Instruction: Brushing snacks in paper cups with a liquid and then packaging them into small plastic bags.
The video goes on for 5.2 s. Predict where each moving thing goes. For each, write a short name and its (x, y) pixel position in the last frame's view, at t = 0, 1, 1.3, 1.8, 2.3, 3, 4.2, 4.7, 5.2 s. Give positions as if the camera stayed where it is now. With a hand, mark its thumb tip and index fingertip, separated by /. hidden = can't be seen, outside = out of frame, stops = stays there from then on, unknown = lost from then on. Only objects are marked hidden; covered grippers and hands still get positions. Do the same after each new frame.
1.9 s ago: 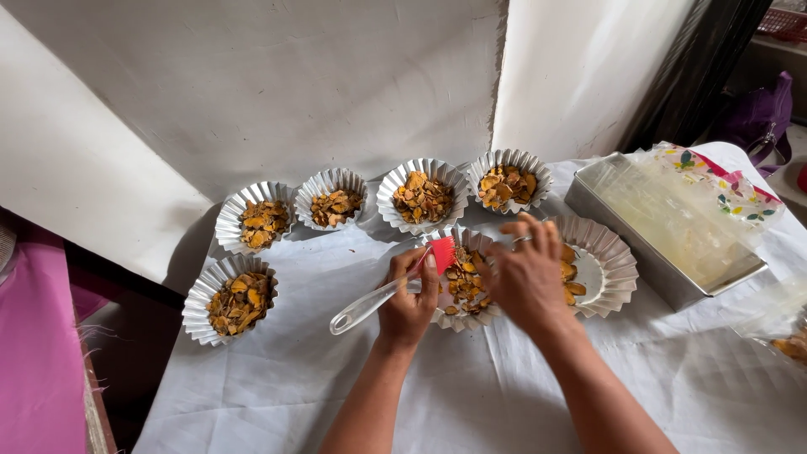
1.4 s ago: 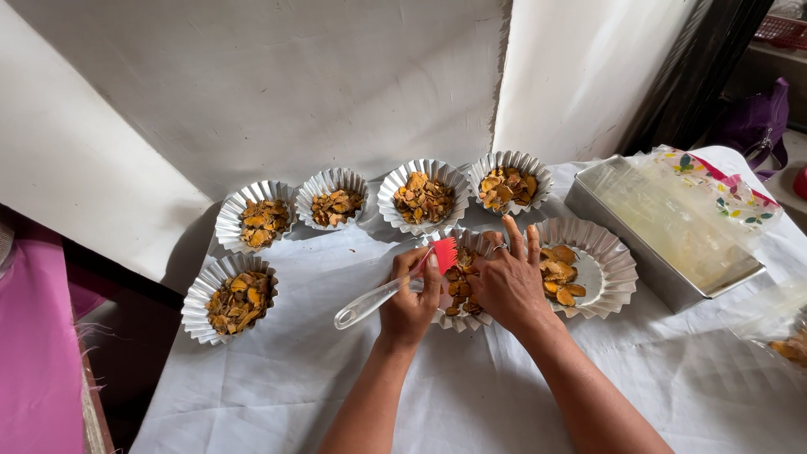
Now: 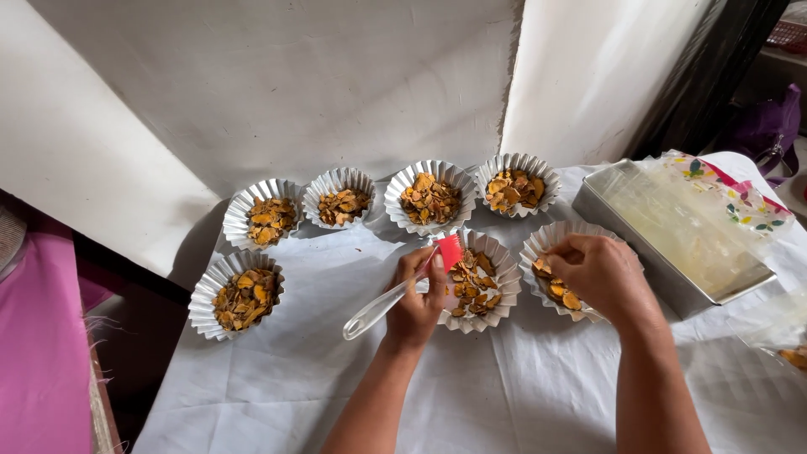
right hand: (548, 262)/(550, 262) (484, 271)/(489, 271) (472, 251)/(470, 248) (497, 258)/(495, 245) (507, 272)/(512, 258) (472, 298)/(476, 295) (567, 263)/(577, 275) (474, 294)/(487, 293) (480, 287)/(479, 280)

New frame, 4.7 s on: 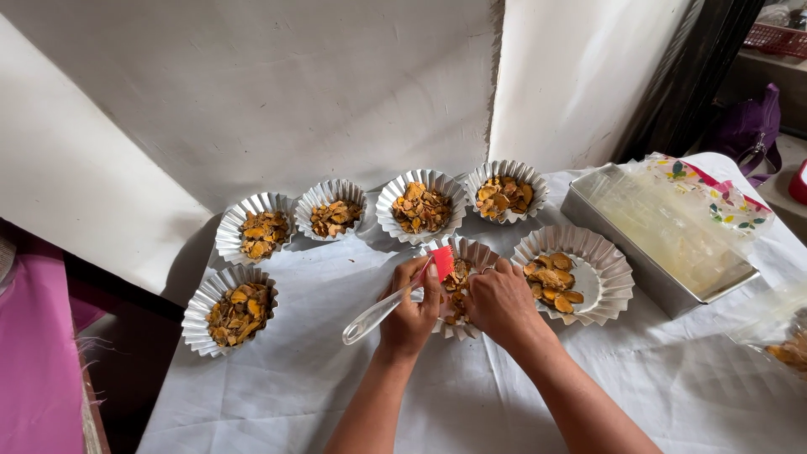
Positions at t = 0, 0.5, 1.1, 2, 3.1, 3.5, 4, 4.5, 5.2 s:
red silicone brush with clear handle: (403, 291) (403, 294) (407, 292) (401, 287) (394, 286) (392, 289) (394, 305) (396, 288) (399, 287)
right hand: (468, 300)/(481, 299) (474, 293)/(472, 286) (477, 261)/(488, 250) (536, 254)/(549, 243) (468, 286)/(466, 280) (454, 268)/(452, 265) (463, 262)/(462, 258) (557, 272)/(565, 278) (479, 304)/(476, 293)

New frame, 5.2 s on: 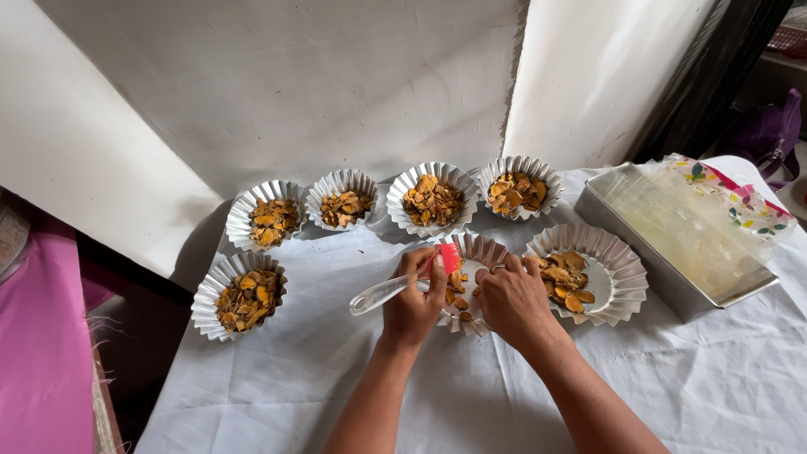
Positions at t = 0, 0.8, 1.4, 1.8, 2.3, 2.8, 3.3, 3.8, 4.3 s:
red silicone brush with clear handle: (410, 279) (406, 279) (403, 288) (401, 280) (393, 277) (392, 277) (399, 286) (406, 279) (404, 277)
right hand: (487, 300)/(485, 289) (478, 288)/(476, 285) (477, 254)/(481, 238) (586, 270)/(578, 276) (454, 286)/(467, 281) (469, 276)/(468, 255) (476, 262)/(479, 233) (586, 263)/(573, 257) (488, 302)/(484, 303)

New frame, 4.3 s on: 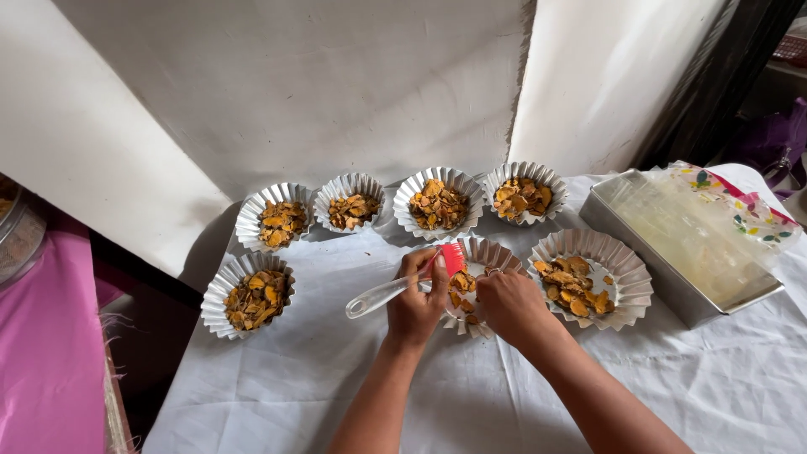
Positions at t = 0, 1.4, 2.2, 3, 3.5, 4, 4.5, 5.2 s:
right hand: (493, 307)/(489, 308) (528, 269)/(528, 257) (483, 277)/(476, 265) (589, 264)/(574, 265) (461, 314)/(452, 283) (480, 320)/(470, 303) (481, 261)/(480, 258) (593, 273)/(587, 263)

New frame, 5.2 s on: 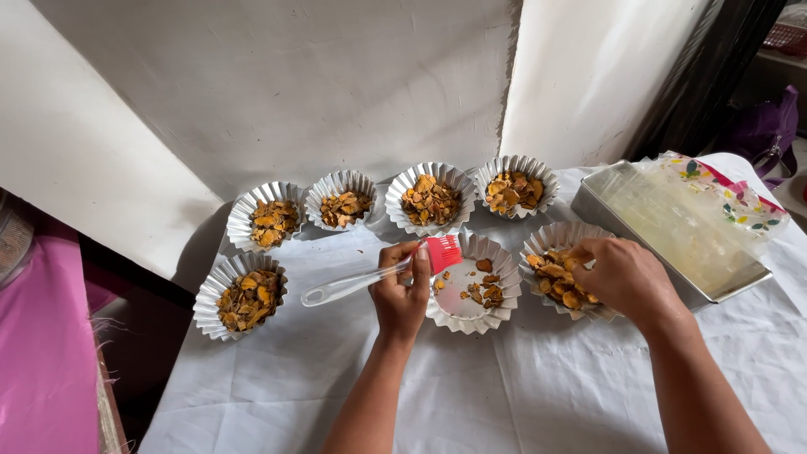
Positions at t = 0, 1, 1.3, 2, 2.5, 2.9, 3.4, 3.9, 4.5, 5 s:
right hand: (583, 269)/(577, 259) (480, 293)/(480, 291) (478, 252)/(478, 246) (575, 263)/(570, 256) (483, 294)/(475, 285) (452, 303)/(446, 281) (464, 292)/(461, 289) (505, 245)/(503, 247) (478, 312)/(478, 305) (468, 290)/(473, 285)

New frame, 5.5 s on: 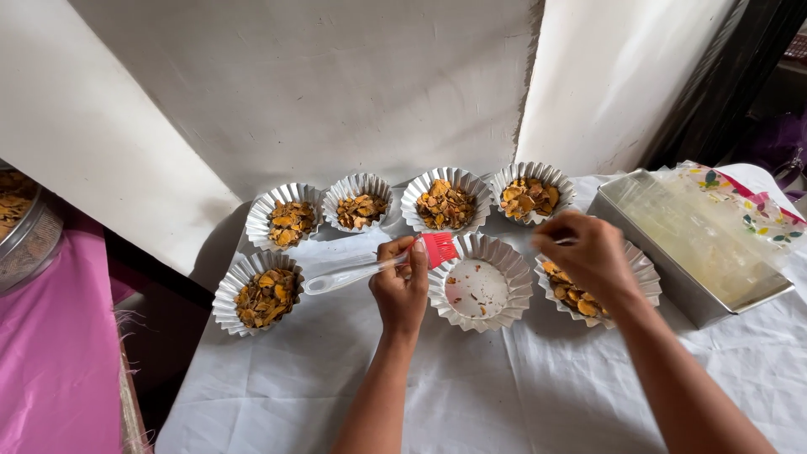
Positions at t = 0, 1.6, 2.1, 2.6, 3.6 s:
red silicone brush with clear handle: (385, 264) (391, 263) (370, 264) (500, 357) (443, 336)
small fluted cup of snacks: hidden hidden hidden (591, 195) (346, 293)
left hand: (418, 248)/(412, 243) (428, 251)/(418, 242) (404, 244)/(396, 238) (516, 324)/(515, 328) (469, 305)/(470, 302)

